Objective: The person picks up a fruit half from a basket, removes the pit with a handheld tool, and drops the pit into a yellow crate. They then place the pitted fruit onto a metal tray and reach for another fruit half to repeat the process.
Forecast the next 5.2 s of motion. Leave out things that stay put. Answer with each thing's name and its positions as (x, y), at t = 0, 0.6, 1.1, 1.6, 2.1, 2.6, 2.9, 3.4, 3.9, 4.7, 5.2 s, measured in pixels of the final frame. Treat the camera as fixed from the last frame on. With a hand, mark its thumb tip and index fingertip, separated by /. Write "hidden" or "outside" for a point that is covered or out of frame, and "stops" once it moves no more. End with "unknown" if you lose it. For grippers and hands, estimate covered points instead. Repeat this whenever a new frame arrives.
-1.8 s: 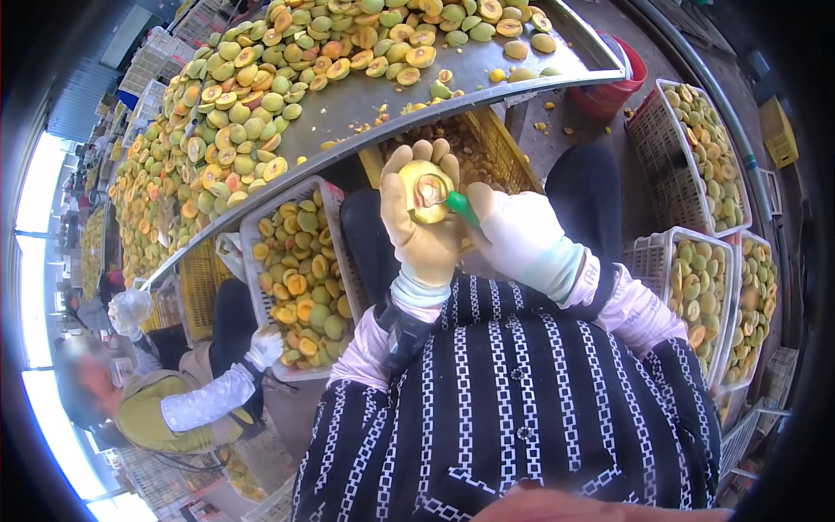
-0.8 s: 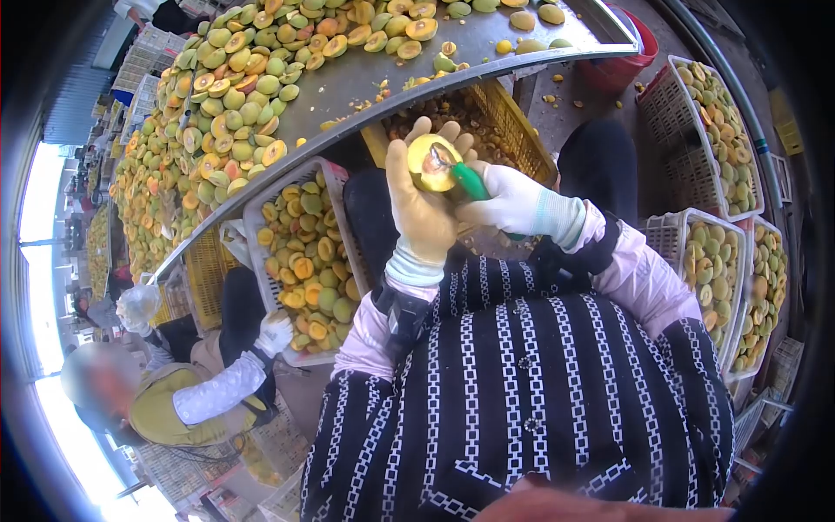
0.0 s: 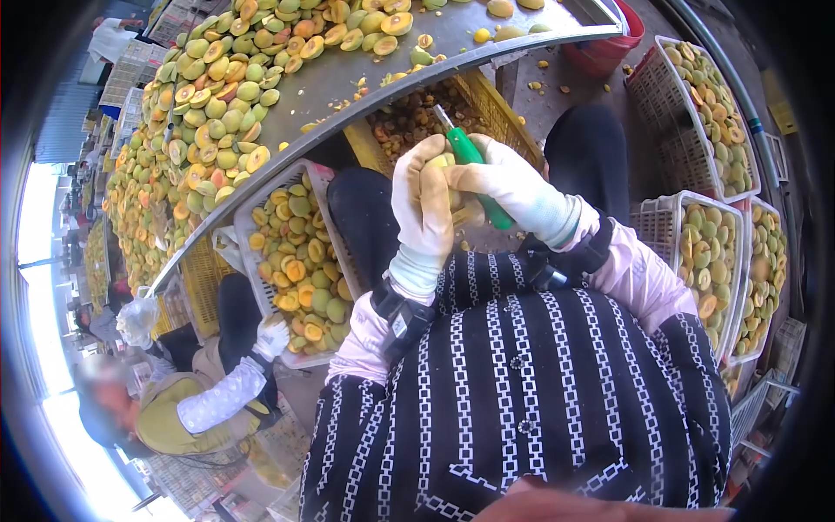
yellow-green peach half: (444, 172) (420, 151) (425, 173) (425, 187) (414, 190) (429, 203) (428, 189) (437, 207) (427, 184) (424, 172) (427, 167)
green-handled pitting tool: (470, 159) (491, 156) (465, 178) (461, 198) (448, 207) (454, 216) (448, 213) (461, 219) (450, 215) (452, 205) (444, 204)
peach pit with yellow flesh: (407, 150) (420, 148) (428, 169) (429, 182) (415, 186) (425, 197) (428, 200) (433, 204) (423, 185) (422, 176) (423, 170)
left hand: (421, 169)/(433, 145) (375, 140)/(416, 120) (376, 152)/(425, 130) (390, 166)/(424, 153) (377, 156)/(426, 158) (399, 157)/(436, 170) (390, 150)/(428, 162) (421, 154)/(448, 178) (392, 159)/(426, 154) (387, 151)/(428, 143) (393, 154)/(423, 141)
right hand: (447, 172)/(446, 161) (487, 172)/(479, 133) (479, 196)/(468, 156) (473, 220)/(476, 196) (460, 228)/(459, 201) (458, 237)/(457, 209) (443, 240)/(446, 218) (461, 245)/(464, 236) (445, 243)/(454, 241) (445, 232)/(471, 236) (434, 228)/(446, 236)

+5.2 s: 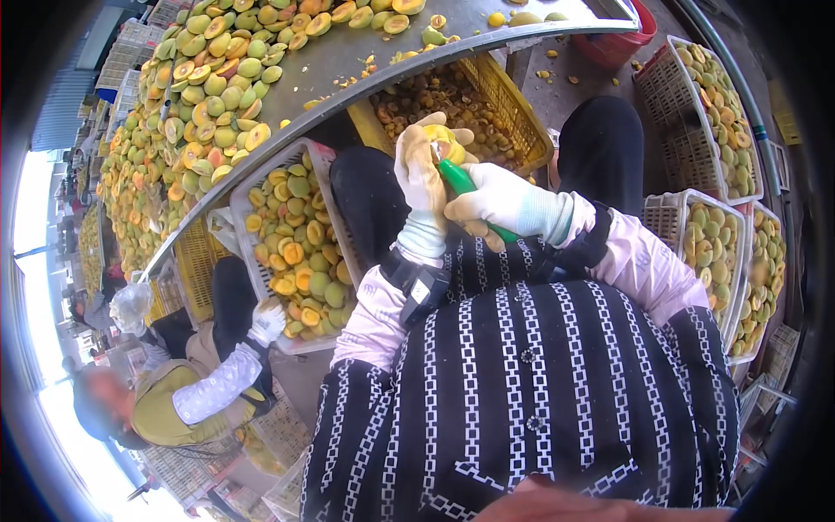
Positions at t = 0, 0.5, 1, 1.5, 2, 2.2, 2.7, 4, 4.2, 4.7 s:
yellow-green peach half: (444, 146) (450, 146) (456, 136) (431, 128) (430, 142) (438, 154) (438, 144) (463, 171) (455, 171) (472, 201)
green-handled pitting tool: (463, 185) (478, 184) (471, 177) (502, 152) (502, 161) (515, 123) (493, 148) (488, 163) (487, 139) (487, 143)
peach pit with yellow flesh: (440, 149) (448, 137) (457, 125) (466, 112) (463, 131) (488, 108) (469, 125) (464, 126) (463, 126) (472, 90)
left hand: (409, 130)/(440, 119) (421, 125)/(450, 119) (417, 113)/(447, 113) (395, 112)/(434, 109) (393, 124)/(436, 118) (402, 132)/(443, 127) (470, 136)/(442, 115) (459, 151)/(463, 147) (445, 142)/(460, 141) (476, 165)/(493, 144)
right hand: (451, 210)/(464, 219) (471, 208)/(497, 215) (454, 207)/(465, 210) (486, 141)/(494, 161) (487, 153)/(495, 166) (503, 138)/(521, 129) (485, 163)/(503, 150) (508, 172)/(507, 162) (481, 155)/(486, 140) (474, 112)/(451, 112)

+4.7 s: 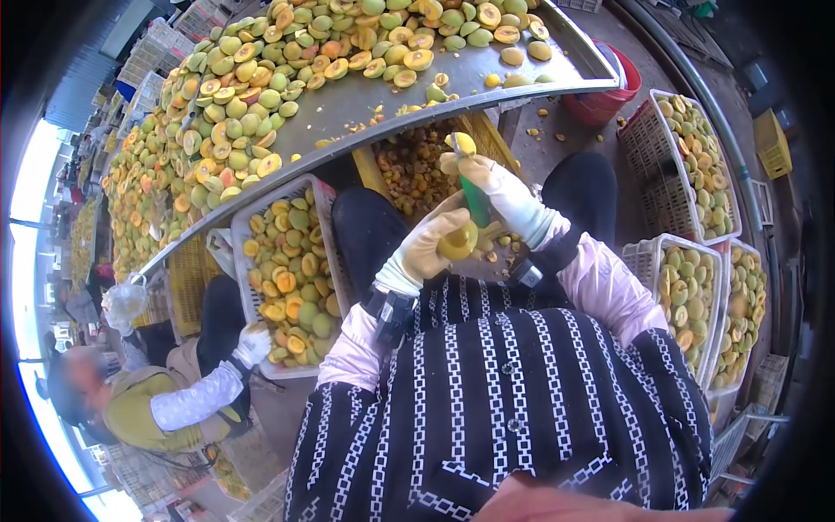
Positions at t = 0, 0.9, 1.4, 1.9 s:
yellow-green peach half: (457, 239) (450, 261) (444, 218) (436, 200)
green-handled pitting tool: (472, 191) (459, 214) (426, 181) (478, 156)
peach pit with yellow flesh: (463, 145) (459, 175) hidden hidden
left hand: (462, 208)/(478, 192) (466, 224)/(482, 214) (428, 186)/(444, 187) (409, 179)/(439, 178)
right hand: (464, 163)/(445, 163) (465, 176)/(452, 176) (446, 206)/(449, 179) (483, 176)/(473, 171)

